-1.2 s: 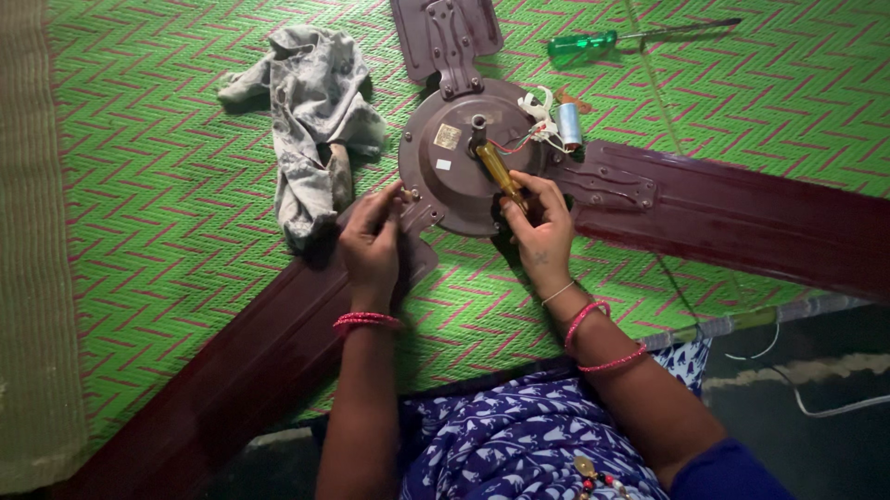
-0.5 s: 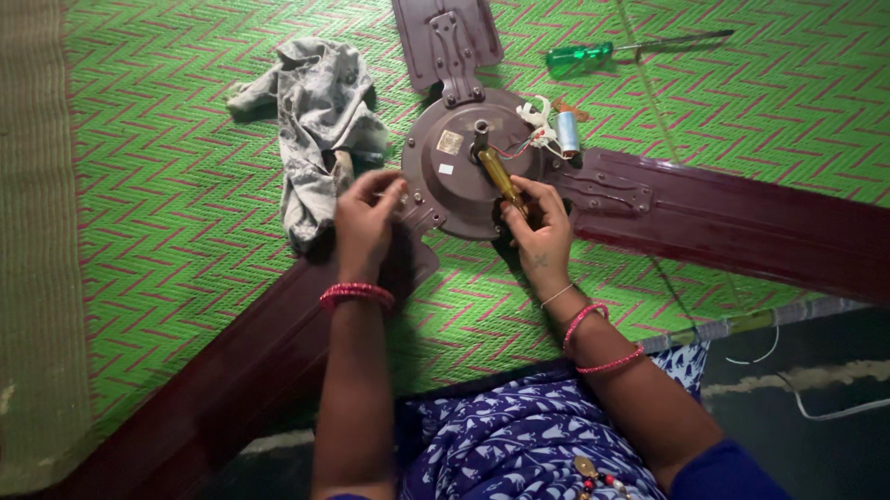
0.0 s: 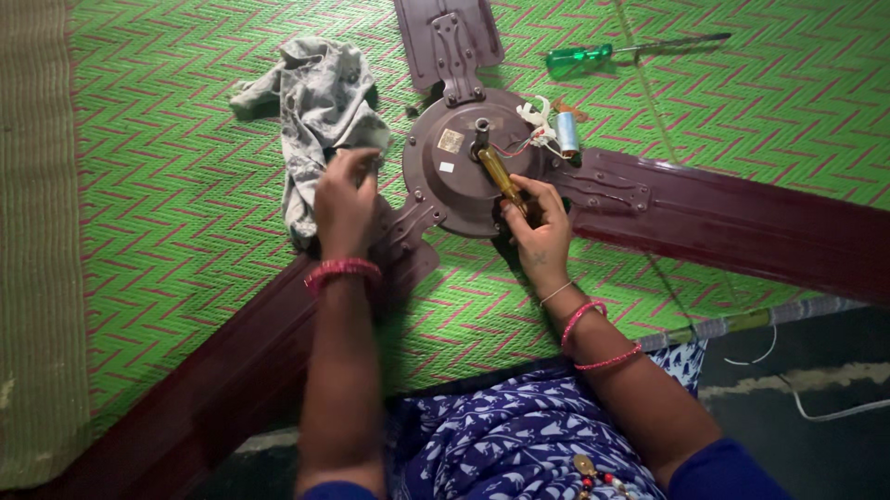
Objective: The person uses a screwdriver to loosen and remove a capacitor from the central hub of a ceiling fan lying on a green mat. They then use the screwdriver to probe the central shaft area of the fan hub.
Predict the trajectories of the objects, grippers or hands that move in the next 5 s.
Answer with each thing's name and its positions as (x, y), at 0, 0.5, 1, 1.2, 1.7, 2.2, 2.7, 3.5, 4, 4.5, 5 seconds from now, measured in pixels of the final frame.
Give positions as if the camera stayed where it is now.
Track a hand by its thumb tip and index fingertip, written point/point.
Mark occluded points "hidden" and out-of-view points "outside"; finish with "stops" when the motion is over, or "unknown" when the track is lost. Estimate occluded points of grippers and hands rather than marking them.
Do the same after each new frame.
yellow-handled screwdriver: (503, 183) (505, 185) (467, 209) (467, 207) (462, 209) (449, 210) (444, 229) (380, 228) (412, 244) (429, 241) (400, 230)
grey cloth rag: (323, 122) (268, 112) (190, 129) stops
maroon ceiling fan: (478, 162) (478, 162) (478, 162) (478, 162) (478, 162) (470, 147) (476, 155) (467, 148) stops
left hand: (374, 168)/(376, 155) (298, 177)/(283, 158) (426, 202)/(404, 153) (409, 160)/(414, 135) (400, 109)/(417, 90) (414, 91)/(433, 69) (410, 104)/(433, 95) (686, 47)/(682, 51) (700, 52)/(709, 36) (421, 162)/(420, 137) (389, 233)/(357, 199)
right hand: (506, 204)/(512, 179) (505, 206)/(513, 181) (480, 226)/(483, 203) (475, 229)/(480, 202) (473, 228)/(474, 205) (469, 232)/(469, 213) (462, 246)/(456, 227) (433, 254)/(425, 234) (432, 269)/(424, 247) (438, 257)/(438, 234) (419, 254)/(431, 208)

